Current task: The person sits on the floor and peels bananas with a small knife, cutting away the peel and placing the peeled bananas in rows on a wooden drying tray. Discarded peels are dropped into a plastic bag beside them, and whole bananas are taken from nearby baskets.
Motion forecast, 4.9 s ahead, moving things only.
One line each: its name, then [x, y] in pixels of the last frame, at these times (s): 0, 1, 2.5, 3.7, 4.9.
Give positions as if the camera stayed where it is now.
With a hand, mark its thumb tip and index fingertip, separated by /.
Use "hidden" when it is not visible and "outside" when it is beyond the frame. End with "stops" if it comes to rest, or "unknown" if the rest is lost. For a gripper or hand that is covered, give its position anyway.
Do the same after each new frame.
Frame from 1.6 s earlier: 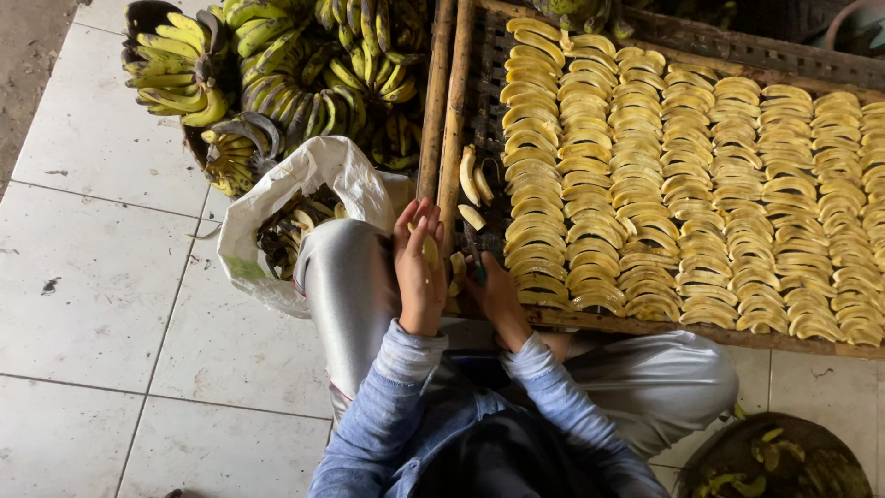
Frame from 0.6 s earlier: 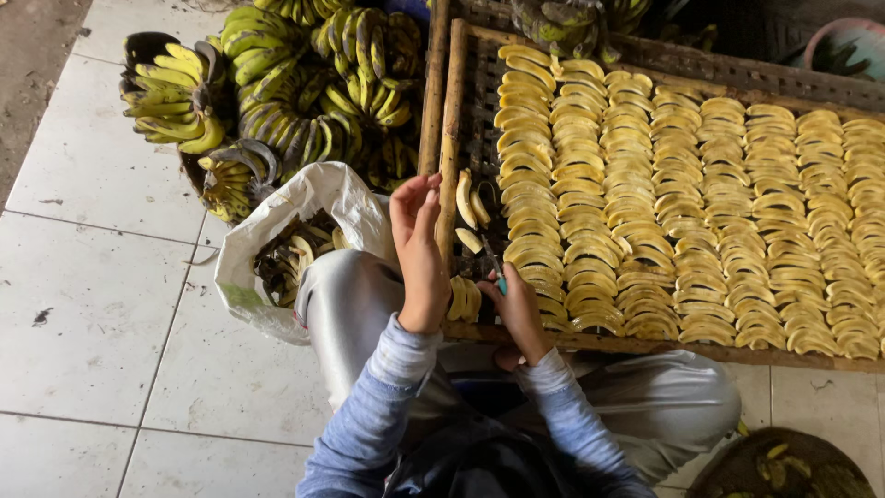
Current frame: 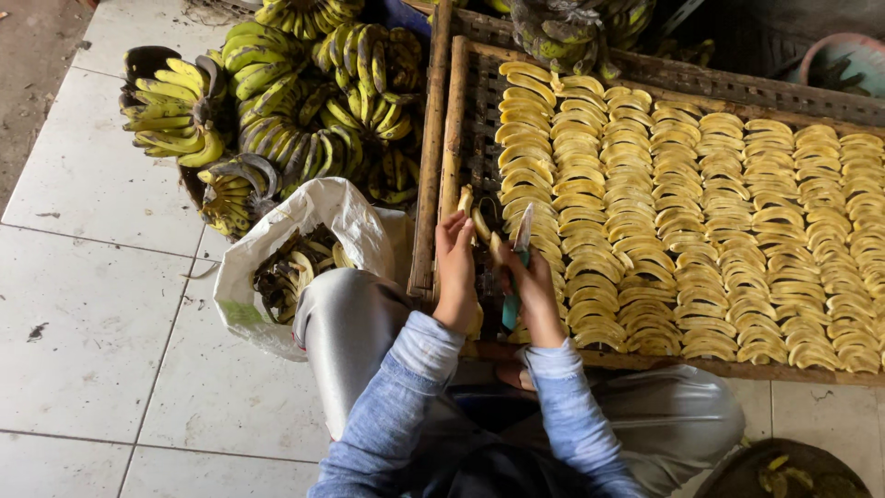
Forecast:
small knife with teal handle: [519, 266] hidden [537, 281] [543, 294] [516, 257]
short peeled banana piece: [496, 248] [503, 265] [525, 264] hidden hidden
left hand: [467, 221]/[462, 211] [492, 230]/[504, 245] [515, 231]/[537, 232] [524, 253]/[538, 231] [457, 217]/[453, 209]
right hand: [506, 248]/[504, 250] [517, 283]/[516, 252] [511, 284]/[519, 272] [523, 284]/[522, 277] [492, 252]/[500, 243]

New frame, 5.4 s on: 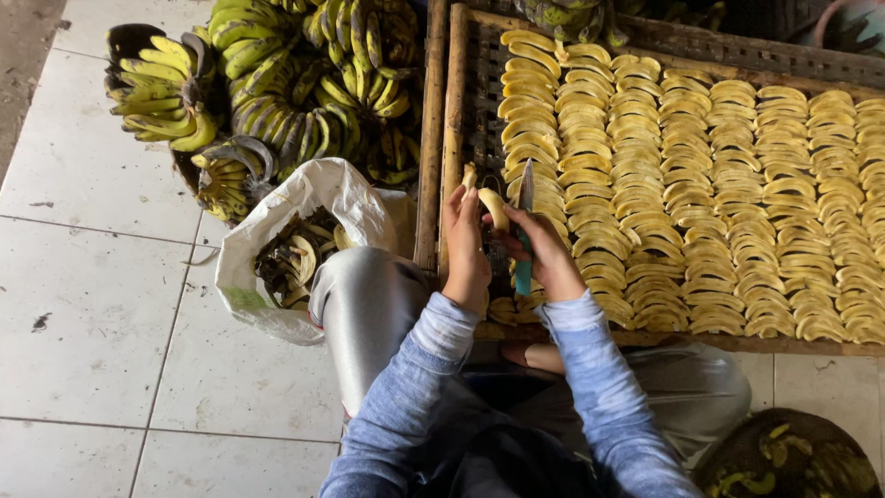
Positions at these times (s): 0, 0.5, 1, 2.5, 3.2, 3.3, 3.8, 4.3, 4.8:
small knife with teal handle: [524, 228] [509, 255] hidden [562, 244] [513, 281] [513, 279] [515, 268] [495, 260] [503, 261]
small peeled banana: [494, 208] [494, 219] [509, 227] [526, 235] [458, 217] stops
left hand: [468, 195]/[465, 187] [470, 195]/[490, 176] [492, 200]/[510, 195] [519, 226]/[509, 189] [451, 186]/[446, 159] [451, 186]/[446, 159] [452, 186]/[452, 161] [447, 184]/[444, 163] [454, 186]/[452, 165]
right hand: [511, 211]/[495, 223] [517, 267]/[515, 233] [525, 244]/[525, 216] [541, 238]/[541, 220] [501, 291]/[491, 276] [500, 289]/[491, 278] [493, 278]/[506, 270] [479, 272]/[486, 261] [492, 278]/[498, 270]

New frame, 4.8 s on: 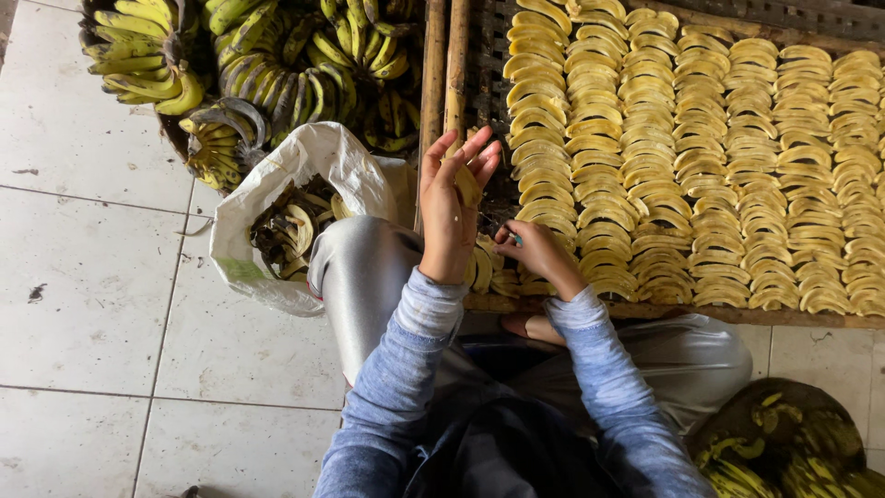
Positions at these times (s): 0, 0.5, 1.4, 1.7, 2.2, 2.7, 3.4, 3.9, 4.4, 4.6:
small knife with teal handle: [506, 232] [555, 225] [490, 186] [520, 181] [518, 226] [502, 231] hidden hidden hidden [570, 217]
long peeled banana: [470, 159] [470, 159] [470, 160] [487, 165] [484, 183] [476, 180] [485, 186] [522, 197] [536, 213] [539, 222]
left hand: [457, 154]/[455, 131] [545, 189]/[541, 164] [433, 159]/[426, 148] [444, 164]/[436, 154] [448, 151]/[482, 131] [444, 159]/[463, 140] [460, 162]/[478, 150] [503, 163]/[528, 156] [526, 179]/[554, 195] [532, 174]/[561, 193]
right hand: [495, 249]/[501, 242] [534, 218]/[534, 224] [464, 183]/[485, 176] [497, 166]/[495, 177] [524, 232]/[521, 217] [512, 243]/[509, 211] [519, 228]/[510, 190] [543, 196]/[543, 172] [561, 233]/[562, 192] [556, 222]/[547, 200]

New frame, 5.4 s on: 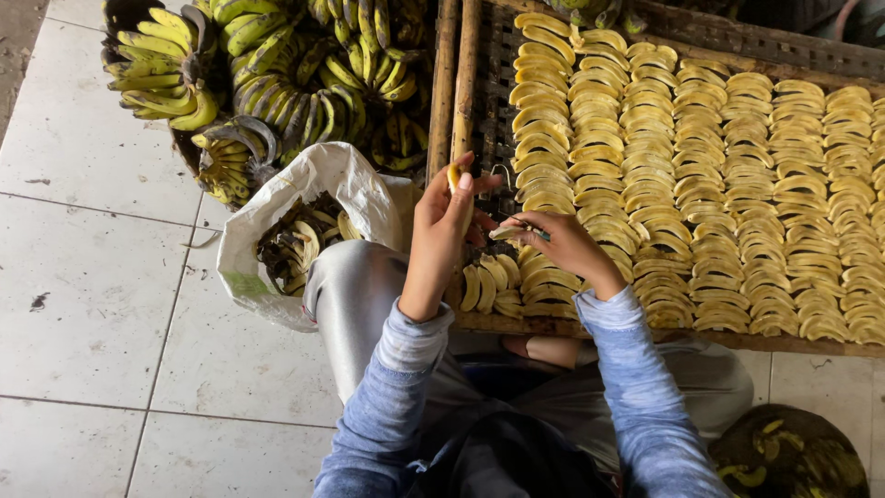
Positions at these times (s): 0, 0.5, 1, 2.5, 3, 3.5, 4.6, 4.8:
small knife with teal handle: [536, 231] [574, 230] [582, 246] [560, 237] [574, 222] [556, 225] [513, 221] [548, 219]
long peeled banana: [455, 180] [498, 207] [479, 195] hidden hidden hidden hidden hidden
left hand: [462, 179]/[468, 154] [502, 217]/[497, 187] [498, 190]/[482, 206] [497, 233]/[509, 212] [533, 240]/[536, 246] [460, 236]/[462, 235] [472, 227]/[476, 218] [483, 226]/[490, 211]
right hand: [516, 235]/[510, 219] [553, 232]/[548, 215] [562, 246]/[561, 232] [536, 236]/[533, 220] [552, 213]/[548, 201] [539, 209]/[533, 203] [496, 225]/[495, 215] [532, 216]/[536, 205]

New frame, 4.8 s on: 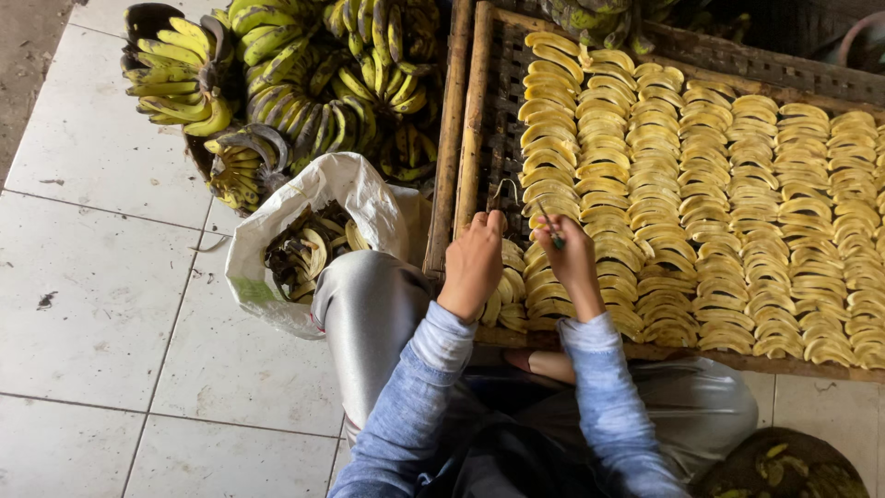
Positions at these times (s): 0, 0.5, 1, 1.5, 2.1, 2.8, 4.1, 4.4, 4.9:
small knife with teal handle: [553, 234] [612, 261] [556, 280] [534, 285] [454, 229] [477, 244] [515, 242] [527, 246] [541, 264]
white plastic bag of peels: [312, 245] [312, 245] [312, 245] [312, 245] [312, 245] [335, 273] [311, 278] stops
left hand: [488, 239]/[496, 225] [520, 184]/[510, 149] [469, 168]/[452, 133] [541, 169]/[525, 140] [440, 98]/[422, 72] [339, 256]/[348, 250] [347, 234]/[336, 194] [413, 159]/[397, 151] [426, 136]/[406, 127]
right hand: [537, 231]/[541, 219] [602, 268]/[624, 259] [568, 249]/[553, 245] [536, 245]/[524, 251] [470, 167]/[457, 174] [492, 195]/[478, 203] [533, 235]/[514, 236] [540, 254]/[525, 252] [548, 276]/[534, 271]

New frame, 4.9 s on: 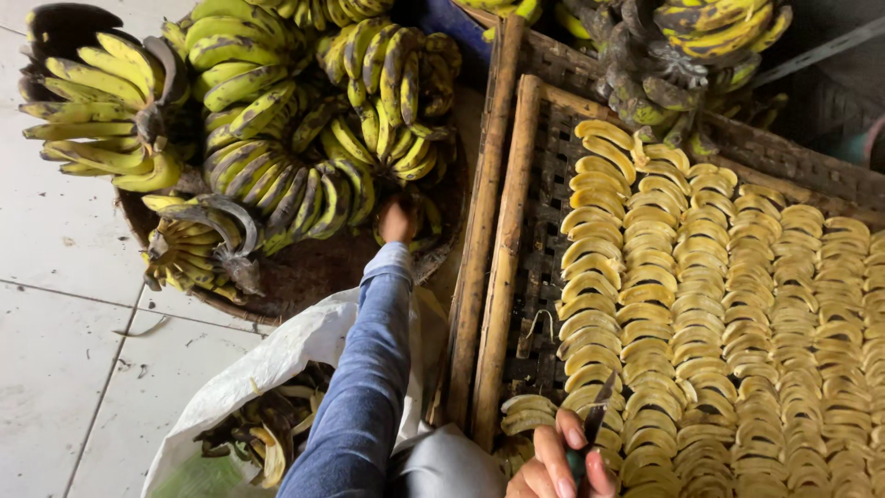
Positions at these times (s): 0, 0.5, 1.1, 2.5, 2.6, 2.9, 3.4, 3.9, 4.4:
small knife with teal handle: [586, 434] [525, 422] hidden hidden hidden hidden [569, 454] [626, 377] [619, 381]
yellow banana with dark blotches: hidden [389, 196] [461, 437] [587, 381] [570, 350] [589, 359] [606, 307] [578, 343] [581, 338]
banana peel strip: hidden hidden hidden [752, 452] [829, 476] [676, 465] hidden hidden hidden
left hand: [428, 189]/[405, 176] [409, 200]/[389, 170] [436, 430]/[421, 388] [589, 405]/[604, 366] [575, 376]/[580, 335] [635, 384]/[622, 331] [612, 321]/[610, 308] [552, 334]/[581, 326] [589, 344]/[575, 320]
right hand: [597, 456]/[577, 441] [526, 408]/[512, 368] outside/[544, 438] [831, 495]/[844, 468] outside [704, 479]/[703, 445] [515, 473]/[540, 393] [606, 360]/[611, 355] [596, 374]/[603, 353]

